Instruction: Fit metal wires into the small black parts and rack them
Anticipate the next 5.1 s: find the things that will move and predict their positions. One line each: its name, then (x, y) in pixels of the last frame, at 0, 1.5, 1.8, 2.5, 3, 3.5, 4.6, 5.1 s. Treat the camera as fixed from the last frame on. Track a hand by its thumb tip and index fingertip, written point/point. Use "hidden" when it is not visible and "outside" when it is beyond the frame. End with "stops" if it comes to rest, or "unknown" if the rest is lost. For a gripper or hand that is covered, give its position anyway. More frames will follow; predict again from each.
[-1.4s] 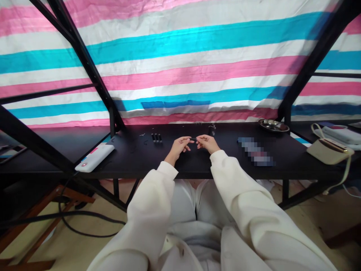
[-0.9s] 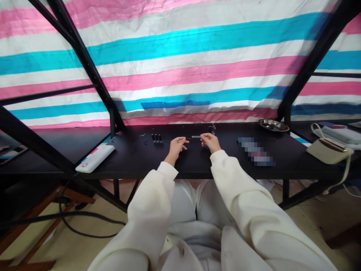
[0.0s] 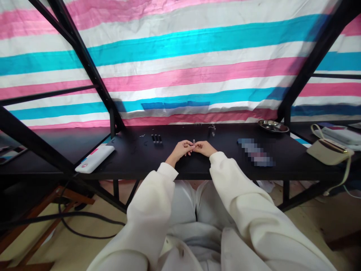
small black part with metal tip: (194, 142) (211, 135) stops
left hand: (195, 147)/(193, 146) (188, 145)/(189, 146) (188, 145)/(189, 146) (188, 145)/(189, 146) (188, 145)/(189, 146) (188, 145)/(189, 146) (183, 142)/(184, 140) (168, 139)/(158, 137)
right hand: (192, 150)/(193, 149) (211, 136)/(210, 137) (210, 136)/(210, 136) (212, 138)/(211, 137) (215, 139)/(213, 138) (217, 137)/(215, 135) (213, 141)/(214, 140) (202, 141)/(202, 143)

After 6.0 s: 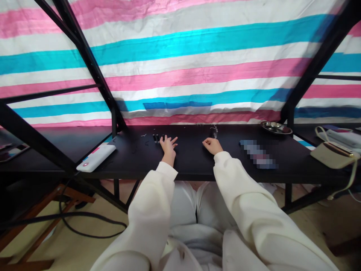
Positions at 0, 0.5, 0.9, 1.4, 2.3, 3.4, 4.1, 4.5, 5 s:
small black part with metal tip: (164, 139) (173, 139) (194, 142) (195, 144) (196, 143) (214, 137) stops
left hand: (169, 136)/(162, 135) (176, 134)/(176, 136) (193, 141)/(191, 140) (194, 143)/(193, 141) (196, 144)/(196, 144) (192, 143)/(192, 142) stops
right hand: (204, 143)/(204, 145) (203, 142)/(204, 144) (199, 141)/(198, 141) (200, 141)/(200, 141) (196, 148)/(197, 147) (211, 138)/(212, 138) (215, 140)/(214, 139) stops

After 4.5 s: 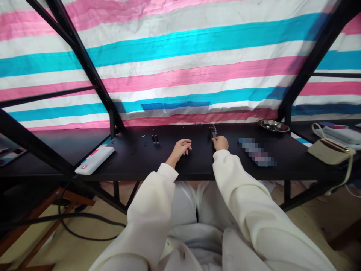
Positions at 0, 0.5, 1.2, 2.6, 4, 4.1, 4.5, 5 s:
small black part with metal tip: (157, 139) (157, 139) (158, 139) (160, 140) (192, 142) stops
left hand: (191, 143)/(191, 142) (191, 144)/(191, 142) (169, 141)/(159, 137) (166, 137)/(159, 137) (191, 141)/(191, 141) (191, 141)/(191, 142) (190, 139)/(190, 143) (187, 137)/(187, 143)
right hand: (213, 139)/(213, 140) (212, 139)/(214, 140) (215, 137)/(216, 134) (215, 137)/(214, 135) (198, 141)/(198, 140) stops

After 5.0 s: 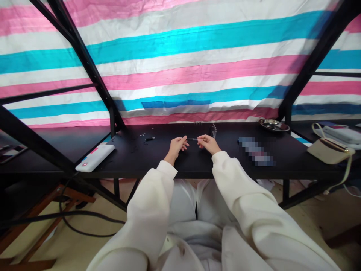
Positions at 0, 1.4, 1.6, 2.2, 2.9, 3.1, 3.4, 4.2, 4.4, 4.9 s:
small black part with metal tip: (193, 139) (200, 136) (208, 136) (216, 137) (215, 137) (215, 137) (214, 137) hidden hidden hidden
small black part with metal tip: (150, 139) (150, 139) (150, 139) (150, 139) (150, 139) (150, 139) (150, 139) (152, 138) (153, 138) (169, 134)
left hand: (187, 136)/(187, 142) (184, 137)/(181, 138) (187, 140)/(185, 140) (196, 144)/(195, 143) (210, 139)/(209, 139) (210, 139)/(209, 139) (211, 140)/(209, 140) (154, 137)/(151, 132) (151, 140)/(151, 138) (166, 136)/(168, 135)
right hand: (198, 140)/(198, 139) (202, 140)/(201, 140) (206, 140)/(206, 140) (216, 141)/(215, 140) (213, 140)/(213, 140) (213, 140)/(213, 140) (214, 140)/(214, 140) (217, 138)/(217, 138) stops

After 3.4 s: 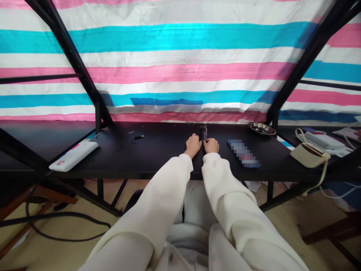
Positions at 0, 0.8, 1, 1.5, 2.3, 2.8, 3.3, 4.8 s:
small black part with metal tip: (138, 137) (140, 137) (140, 137) (157, 134) (190, 144) (190, 140) (188, 143) (204, 141)
left hand: (201, 141)/(199, 141) (142, 136)/(140, 131) (139, 139)/(140, 137) (156, 135)/(158, 135) (192, 145)/(192, 143) (189, 141)/(187, 140) (189, 141)/(188, 139) (195, 143)/(194, 141)
right hand: (204, 141)/(205, 141) (207, 139)/(207, 139) (207, 139)/(207, 139) (206, 137)/(206, 137) (192, 141)/(193, 143) (193, 140)/(195, 141) (189, 145)/(190, 146) (203, 143)/(204, 143)

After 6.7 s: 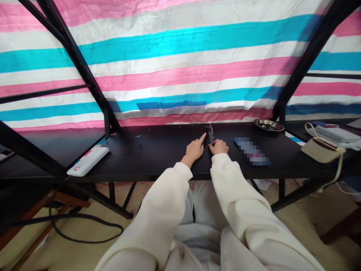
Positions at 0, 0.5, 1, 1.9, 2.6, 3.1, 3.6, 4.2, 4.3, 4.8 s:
small black part with metal tip: (212, 142) (211, 141) (204, 140) (200, 139) (202, 141) (201, 142) (200, 142) (200, 141) (199, 141) (152, 136)
left hand: (203, 146)/(205, 135) (201, 143)/(202, 140) (197, 138)/(197, 137) (194, 135)/(194, 137) (194, 135)/(195, 139) (198, 137)/(199, 143) (199, 138)/(199, 144) (202, 143)/(199, 144) (199, 143)/(197, 144) (154, 139)/(153, 139)
right hand: (209, 145)/(213, 143) (209, 143)/(211, 144) (203, 143)/(202, 145) (203, 144)/(202, 145) (203, 145)/(203, 141) (202, 145)/(202, 140) (201, 145)/(201, 143) (201, 146)/(201, 146) stops

